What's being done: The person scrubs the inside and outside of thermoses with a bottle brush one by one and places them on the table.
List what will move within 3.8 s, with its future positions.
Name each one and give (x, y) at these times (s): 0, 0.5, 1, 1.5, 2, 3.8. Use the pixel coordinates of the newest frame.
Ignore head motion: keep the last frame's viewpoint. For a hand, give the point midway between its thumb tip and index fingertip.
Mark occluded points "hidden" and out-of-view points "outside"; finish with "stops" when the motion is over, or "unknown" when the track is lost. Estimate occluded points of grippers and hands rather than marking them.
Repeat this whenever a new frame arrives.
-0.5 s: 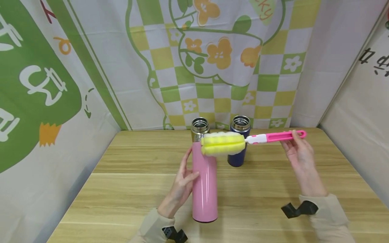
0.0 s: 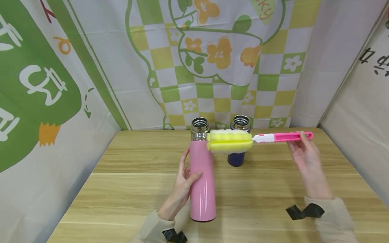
yellow sponge bottle brush with pink handle: (259, 139) (265, 140) (256, 137) (251, 146) hidden hidden

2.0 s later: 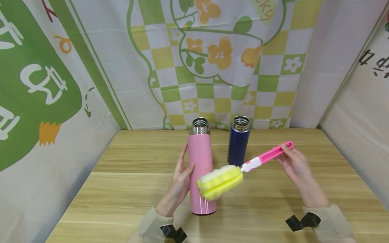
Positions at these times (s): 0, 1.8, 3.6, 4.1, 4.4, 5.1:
pink thermos: (201, 171) (200, 180) (200, 179) (202, 181) (201, 178) (198, 172)
yellow sponge bottle brush with pink handle: hidden hidden (260, 142) (256, 140) (252, 147) (245, 177)
left hand: (185, 153) (186, 160) (188, 162) (190, 164) (188, 162) (183, 158)

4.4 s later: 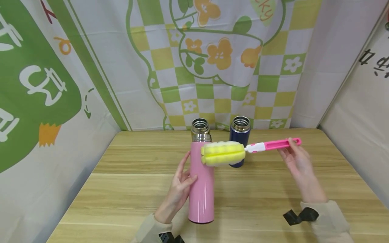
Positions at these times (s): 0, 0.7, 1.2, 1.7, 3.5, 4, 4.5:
pink thermos: (201, 179) (198, 173) (199, 175) (199, 179) (176, 155) (172, 150) (174, 151)
yellow sponge bottle brush with pink handle: (252, 148) (245, 178) (245, 172) hidden hidden (257, 166) (253, 165)
left hand: (188, 163) (183, 159) (184, 160) (186, 162) (158, 146) (154, 143) (157, 145)
right hand: (281, 139) (268, 153) (269, 150) unknown

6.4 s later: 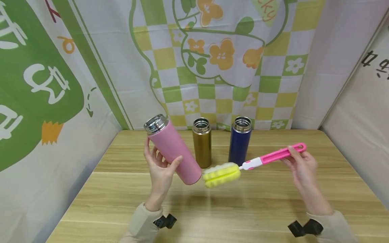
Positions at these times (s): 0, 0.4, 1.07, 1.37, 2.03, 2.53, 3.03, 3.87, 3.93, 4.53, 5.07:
pink thermos: (174, 150) (170, 147) (164, 142) (163, 140) (162, 142) (159, 146) stops
yellow sponge bottle brush with pink handle: (252, 163) (262, 161) (273, 165) (274, 166) (275, 167) (277, 167) (279, 168) (280, 162) (280, 162) (281, 148) (278, 137)
left hand: (161, 146) (161, 142) (158, 138) (157, 136) (156, 138) (152, 142) (149, 145) (157, 150) (161, 150) (190, 140) (196, 135)
right hand: (282, 148) (293, 147) (304, 150) (306, 152) (307, 153) (310, 154) (311, 155) (313, 150) (313, 149) (317, 135) (314, 124)

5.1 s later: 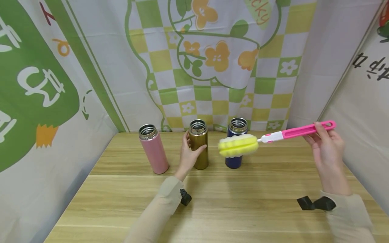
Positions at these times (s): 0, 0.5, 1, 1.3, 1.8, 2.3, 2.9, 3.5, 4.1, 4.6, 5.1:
yellow sponge bottle brush with pink handle: (273, 137) (274, 129) (269, 118) (267, 112) (263, 109) (251, 104) (235, 105) (224, 112) (217, 121) (216, 127) (212, 141)
gold thermos: (199, 144) (200, 148) (205, 154) (209, 159) (214, 165) stops
left hand: (193, 136) (194, 140) (198, 146) (202, 151) (208, 157) stops
right hand: (308, 124) (310, 115) (305, 100) (303, 92) (294, 81) (276, 66) (244, 61) (224, 71) (209, 84) (207, 93) (204, 118)

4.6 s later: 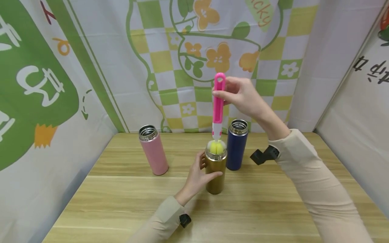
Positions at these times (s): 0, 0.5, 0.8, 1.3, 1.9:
yellow sponge bottle brush with pink handle: (217, 129) (213, 142) (216, 145) (217, 145) (222, 145)
right hand: (209, 94) (205, 120) (209, 129) (209, 130) (221, 129)

